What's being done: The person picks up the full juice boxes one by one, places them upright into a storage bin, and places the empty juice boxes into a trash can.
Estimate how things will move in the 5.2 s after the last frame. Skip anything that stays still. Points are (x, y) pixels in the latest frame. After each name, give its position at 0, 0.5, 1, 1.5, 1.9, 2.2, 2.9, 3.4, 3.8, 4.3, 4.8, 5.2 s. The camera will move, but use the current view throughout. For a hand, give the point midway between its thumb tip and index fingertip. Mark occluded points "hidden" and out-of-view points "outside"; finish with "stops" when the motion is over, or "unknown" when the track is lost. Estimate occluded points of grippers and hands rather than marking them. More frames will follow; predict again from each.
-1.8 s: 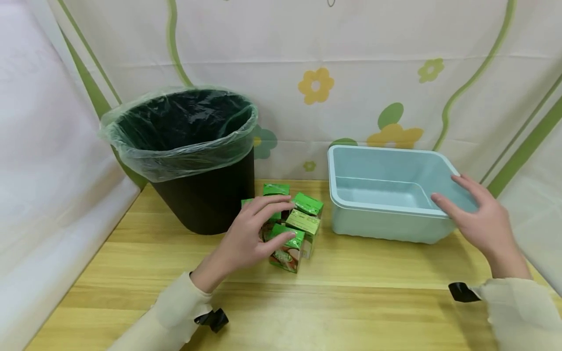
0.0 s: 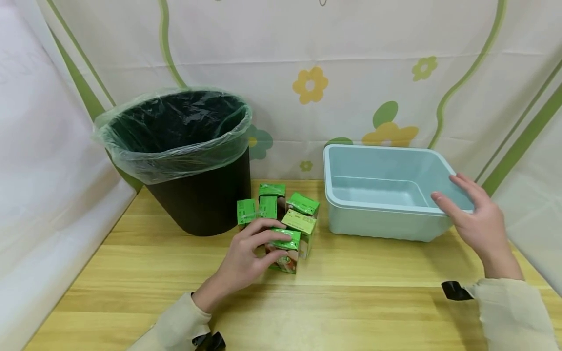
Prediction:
green and brown juice box: (284, 252) (283, 253) (292, 239) (307, 211) (318, 199) (324, 189) (355, 168) (371, 178) (374, 187) (372, 193) (372, 196) (359, 198)
left hand: (290, 249) (290, 252) (295, 239) (312, 208) (320, 192) (325, 181) (355, 155) (374, 161) (377, 172) (376, 187) (376, 194) (374, 188)

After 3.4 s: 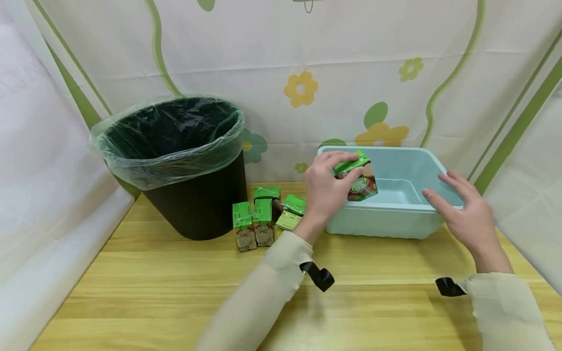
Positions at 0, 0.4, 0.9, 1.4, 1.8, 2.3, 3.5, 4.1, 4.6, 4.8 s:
green and brown juice box: (357, 176) (361, 185) (360, 191) (360, 195) (349, 196) stops
left hand: (363, 161) (368, 171) (368, 186) (368, 193) (366, 187) (360, 172) (307, 202) (304, 221) stops

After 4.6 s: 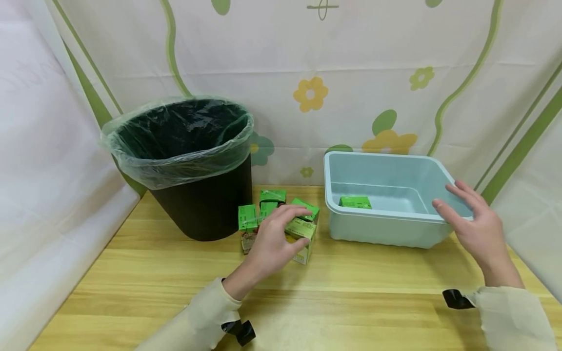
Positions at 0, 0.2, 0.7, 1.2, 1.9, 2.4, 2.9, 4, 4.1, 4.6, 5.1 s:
pale yellow-green juice box: (300, 240) (300, 240) (303, 240) (305, 242) (307, 245) (308, 247) (313, 239) (343, 181) (347, 177) (352, 162) (360, 161)
left hand: (312, 228) (312, 229) (315, 229) (318, 234) (317, 247) (319, 247) (317, 237) (347, 177) (349, 174) (356, 152) (364, 146)

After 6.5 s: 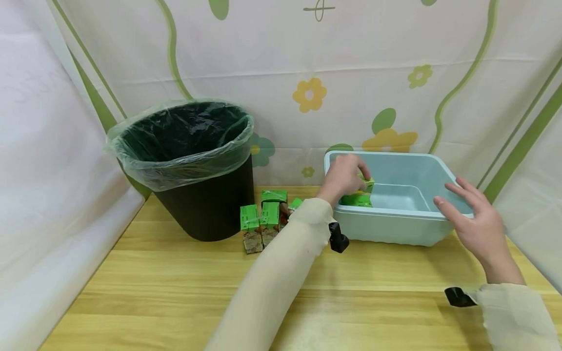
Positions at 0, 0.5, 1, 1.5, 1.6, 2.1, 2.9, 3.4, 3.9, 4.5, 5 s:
green and brown juice box: (296, 206) (296, 206) (296, 206) (296, 206) (296, 206) (296, 206) (310, 227) (316, 230) (318, 230) (312, 219) (310, 205)
left hand: (369, 184) (377, 174) (368, 161) (330, 170) (325, 177) (318, 200) (321, 224) (325, 230) (326, 234) (319, 222) (313, 206)

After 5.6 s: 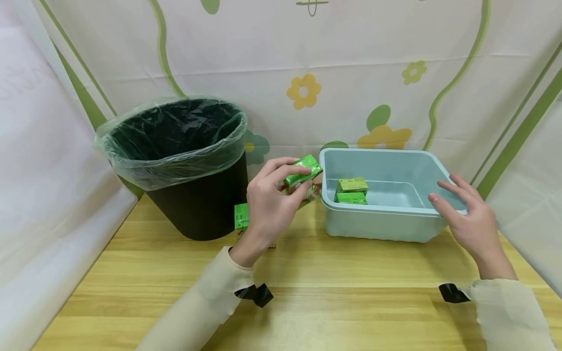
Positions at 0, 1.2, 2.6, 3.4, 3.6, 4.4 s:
green and brown juice box: (305, 178) (335, 144) (350, 163) (352, 173) stops
left hand: (310, 176) (340, 139) (356, 159) (357, 168) (358, 164) (361, 151)

